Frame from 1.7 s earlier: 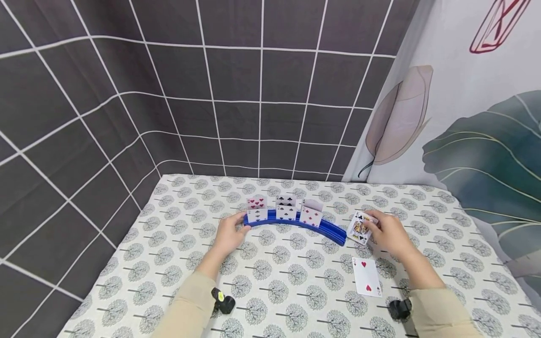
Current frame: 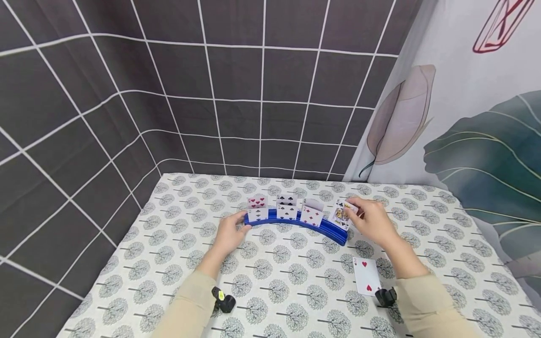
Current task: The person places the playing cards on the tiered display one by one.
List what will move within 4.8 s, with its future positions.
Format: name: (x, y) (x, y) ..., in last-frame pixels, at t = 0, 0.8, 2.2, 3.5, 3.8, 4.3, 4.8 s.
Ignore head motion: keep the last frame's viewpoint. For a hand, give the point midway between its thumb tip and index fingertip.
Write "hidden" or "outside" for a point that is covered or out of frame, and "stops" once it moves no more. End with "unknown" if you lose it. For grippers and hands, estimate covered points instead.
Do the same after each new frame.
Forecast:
two of hearts card: (367, 276) (367, 276) (367, 276) (367, 276) (368, 275) (364, 262) (359, 251)
right hand: (350, 207) (344, 211) (357, 249) (369, 269) (370, 271) (368, 261) (366, 246)

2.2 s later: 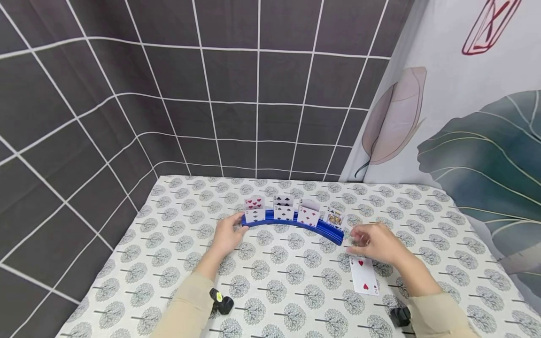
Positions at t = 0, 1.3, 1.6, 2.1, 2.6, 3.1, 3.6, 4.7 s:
two of hearts card: (364, 275) (364, 275) (364, 274) (360, 261) (355, 250) (350, 239) (344, 232) (334, 225)
right hand: (353, 248) (366, 268) (366, 269) (364, 260) (362, 245) (359, 235) (352, 229) (342, 224)

